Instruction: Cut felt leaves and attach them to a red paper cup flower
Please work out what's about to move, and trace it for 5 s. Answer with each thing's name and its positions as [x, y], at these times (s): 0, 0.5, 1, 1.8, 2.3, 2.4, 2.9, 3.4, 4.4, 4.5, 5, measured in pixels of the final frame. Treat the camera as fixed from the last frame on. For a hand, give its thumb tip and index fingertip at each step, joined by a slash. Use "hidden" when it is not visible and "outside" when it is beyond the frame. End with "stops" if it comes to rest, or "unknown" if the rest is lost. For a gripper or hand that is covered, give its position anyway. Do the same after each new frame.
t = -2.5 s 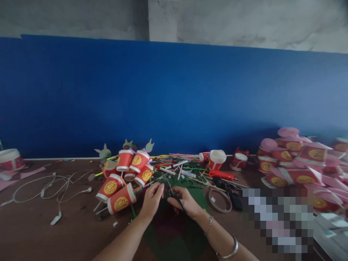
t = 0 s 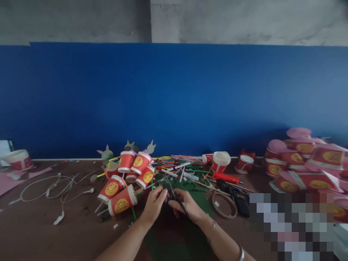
right hand: [167, 203]/[167, 199] [168, 201]/[170, 192] [168, 203]/[169, 197] stops

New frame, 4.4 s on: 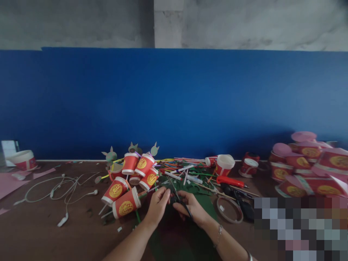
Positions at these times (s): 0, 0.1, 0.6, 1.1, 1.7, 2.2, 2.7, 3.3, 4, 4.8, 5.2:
black-handled scissors: [179, 199] [179, 199] [178, 199] [179, 199] [179, 199] [178, 200] [178, 199] [179, 199] [179, 199] [187, 189] [191, 189]
small dark green felt piece: [171, 194] [171, 194] [170, 193] [170, 193] [171, 193] [170, 192] [171, 193] [171, 195] [171, 195] [170, 192] [170, 206]
left hand: [170, 189]/[168, 202] [170, 189]/[168, 201] [169, 188]/[167, 201] [169, 188]/[167, 201] [169, 188]/[168, 200] [168, 188]/[167, 199] [168, 189]/[166, 200] [170, 190]/[171, 201] [170, 190]/[169, 201] [168, 192]/[164, 203] [172, 208]/[168, 212]
right hand: [172, 205]/[171, 198] [172, 206]/[171, 199] [172, 205]/[172, 198] [172, 205]/[172, 196] [172, 206]/[172, 193] [172, 206]/[172, 194] [173, 205]/[172, 194] [172, 205]/[172, 194] [173, 204]/[172, 196] [180, 190]/[180, 183] [184, 186]/[185, 184]

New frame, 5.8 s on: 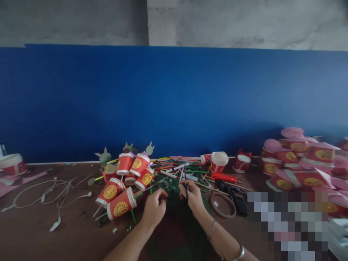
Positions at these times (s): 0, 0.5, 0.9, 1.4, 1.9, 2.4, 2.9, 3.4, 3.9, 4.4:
black-handled scissors: [186, 186] [174, 191] [181, 185] [188, 183] [176, 193] [187, 188] [187, 185] [181, 187] [180, 191] [178, 193]
small dark green felt piece: [165, 197] [153, 187] [156, 188] [159, 189] [156, 186] [158, 188] hidden hidden hidden hidden
left hand: [161, 201]/[167, 197] [152, 195]/[155, 184] [154, 198]/[158, 185] [156, 201]/[161, 185] [154, 184]/[155, 182] [155, 191]/[159, 187] [165, 207]/[176, 206] [164, 206]/[174, 205] [156, 189]/[162, 185] [129, 202]/[137, 199]
right hand: [178, 185]/[180, 183] [176, 201]/[174, 188] [177, 189]/[179, 184] [185, 185]/[189, 177] [172, 199]/[172, 187] [181, 184]/[184, 179] [180, 184]/[185, 183] [179, 188]/[182, 189] [177, 195]/[181, 191] [177, 197]/[180, 191]

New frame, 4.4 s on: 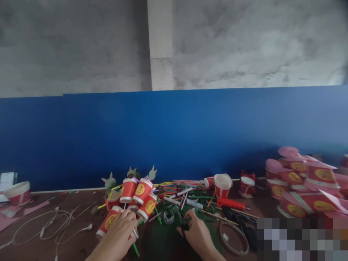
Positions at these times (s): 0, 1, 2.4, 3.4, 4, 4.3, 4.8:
black-handled scissors: [183, 223] [181, 229] hidden hidden [182, 236] [182, 236] hidden
red paper cup with green straws: [124, 234] [167, 231] [172, 230] [170, 237] [166, 257] outside [170, 258]
left hand: [131, 235]/[140, 231] [167, 222]/[166, 225] [162, 212]/[162, 211] [162, 206]/[166, 209] [168, 213]/[171, 210] [170, 213]/[171, 202] [168, 218]/[168, 201]
right hand: [183, 229]/[186, 221] [182, 237]/[185, 228] [171, 251]/[170, 220] [184, 231]/[175, 220] unknown

